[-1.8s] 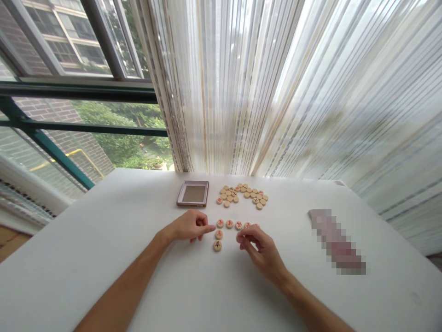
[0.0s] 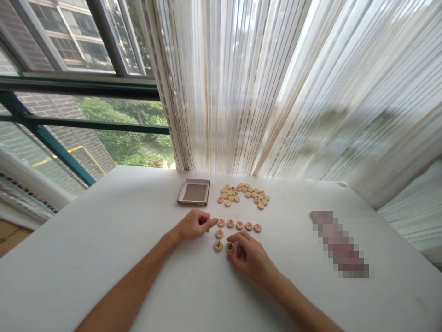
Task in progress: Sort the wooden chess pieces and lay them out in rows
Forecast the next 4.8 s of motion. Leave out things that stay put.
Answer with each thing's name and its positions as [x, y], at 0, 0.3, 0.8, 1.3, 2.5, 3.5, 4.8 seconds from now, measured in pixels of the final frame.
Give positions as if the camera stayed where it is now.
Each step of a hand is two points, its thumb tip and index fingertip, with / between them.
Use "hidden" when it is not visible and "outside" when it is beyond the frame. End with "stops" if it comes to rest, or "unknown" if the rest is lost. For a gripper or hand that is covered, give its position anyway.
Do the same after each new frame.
round wooden chess piece with black character: hidden hidden hidden hidden [266, 216] [254, 218] [254, 219]
left hand: [218, 221]/[206, 232] [221, 217]/[211, 229] [234, 197]/[234, 196] [240, 204]/[242, 203] [265, 216]/[269, 214] [255, 223]/[254, 217] [254, 224]/[254, 219]
right hand: [232, 254]/[227, 244] [232, 252]/[228, 244] [241, 240]/[236, 239] [248, 234]/[242, 234] [263, 222]/[266, 215] [257, 225]/[256, 215] [257, 223]/[256, 217]

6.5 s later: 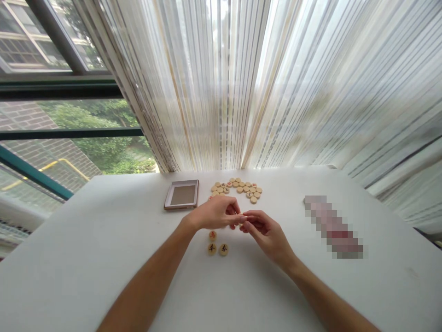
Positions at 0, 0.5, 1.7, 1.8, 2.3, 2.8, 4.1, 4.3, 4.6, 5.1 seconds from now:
round wooden chess piece with black character: [244, 219] [246, 221] [244, 218] [244, 216] [244, 217] [248, 216] [233, 235] [233, 235] [231, 238] [237, 237]
left hand: [248, 221]/[239, 220] [247, 221]/[243, 221] [243, 223]/[244, 219] [244, 222]/[243, 217] [251, 221]/[243, 219] [248, 218]/[252, 216] [234, 237]/[235, 233] [236, 240]/[236, 234] [237, 240]/[233, 237] [234, 239]/[236, 231]
right hand: [245, 224]/[243, 217] [244, 227]/[244, 218] [249, 218]/[249, 217] [250, 218]/[248, 215] [244, 225]/[245, 216] [247, 222]/[246, 215] [237, 245]/[233, 235] stops

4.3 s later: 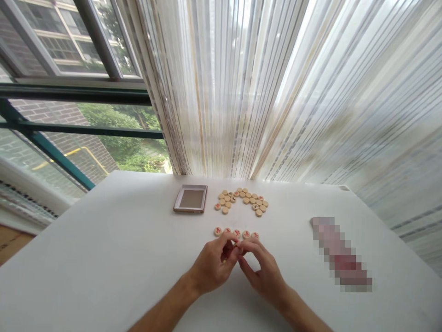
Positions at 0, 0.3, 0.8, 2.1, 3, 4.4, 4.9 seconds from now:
round wooden chess piece with black character: [238, 246] [235, 249] [241, 249] [239, 246] [237, 259] stops
left hand: [239, 252]/[240, 246] [240, 252]/[236, 248] [238, 250]/[241, 243] [211, 213]/[214, 212] [212, 214]/[215, 213] [226, 203]/[226, 200] [226, 211]/[225, 207]
right hand: [242, 257]/[237, 248] [241, 258]/[237, 249] [240, 254]/[239, 247] [243, 243]/[240, 244] [236, 256]/[235, 259] [241, 263]/[238, 254] [252, 251]/[249, 255]

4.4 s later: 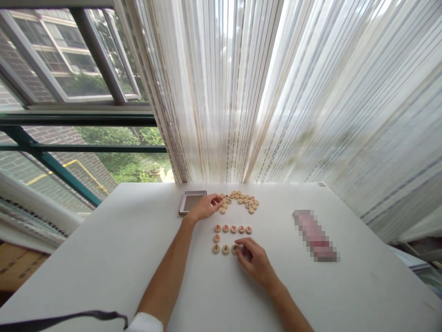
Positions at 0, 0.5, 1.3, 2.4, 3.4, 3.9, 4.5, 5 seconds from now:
round wooden chess piece with dark character: hidden hidden [225, 199] [233, 204] [230, 202] stops
left hand: [223, 204]/[224, 202] [224, 212]/[223, 208] [225, 203]/[229, 196] [232, 209]/[232, 203] [230, 205]/[231, 200] [234, 207]/[235, 200] [232, 200]/[230, 197] [235, 201]/[232, 203]
right hand: [238, 250]/[235, 244] [246, 241]/[245, 245] [238, 206]/[234, 204] [235, 205]/[232, 203] [232, 205]/[229, 199] [231, 203]/[234, 202] [231, 204]/[228, 198] [233, 202]/[229, 198]

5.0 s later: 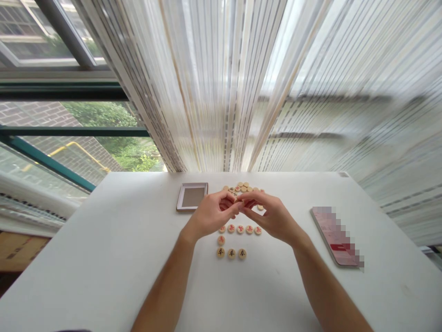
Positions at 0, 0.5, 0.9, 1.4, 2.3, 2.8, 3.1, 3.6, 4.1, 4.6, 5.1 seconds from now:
round wooden chess piece with dark character: [238, 202] [242, 207] [243, 209] [244, 205] [242, 205] [247, 196] [245, 201] [242, 203] [247, 203] [262, 196] [257, 204]
left hand: [244, 205]/[240, 206] [245, 205]/[245, 219] [242, 206]/[244, 222] [244, 208]/[248, 210] [242, 211]/[246, 211] [247, 210]/[251, 204] [248, 208]/[250, 206] [248, 205]/[244, 216] [251, 205]/[250, 219] [249, 211]/[247, 212] [235, 210]/[234, 206]
right hand: [242, 208]/[237, 201] [239, 213]/[237, 208] [239, 216]/[241, 212] [247, 208]/[244, 205] [250, 208]/[244, 209] [259, 207]/[247, 195] [254, 210]/[242, 198] [252, 213]/[240, 204] [253, 211]/[246, 205] [269, 205]/[260, 198] [258, 212]/[261, 209]

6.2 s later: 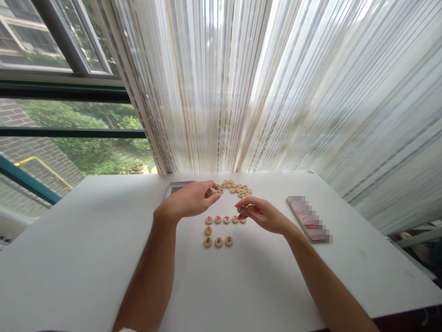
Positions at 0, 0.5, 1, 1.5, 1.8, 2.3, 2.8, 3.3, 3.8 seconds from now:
round wooden chess piece with dark character: [239, 208] [219, 229] stops
left hand: [222, 195]/[219, 192] [218, 195]/[216, 195] [216, 197]/[213, 195] [211, 198]/[213, 192] [213, 196]/[212, 190] [222, 199]/[222, 195] [237, 200]/[237, 195] [245, 201]/[244, 200] [229, 197]/[230, 194]
right hand: [242, 209]/[236, 209] [220, 228]/[220, 228] [220, 225]/[222, 230] [256, 194]/[255, 197] [251, 200]/[248, 195] [246, 202]/[246, 201] [245, 199]/[244, 199] [246, 200]/[243, 199] [248, 199]/[247, 196]

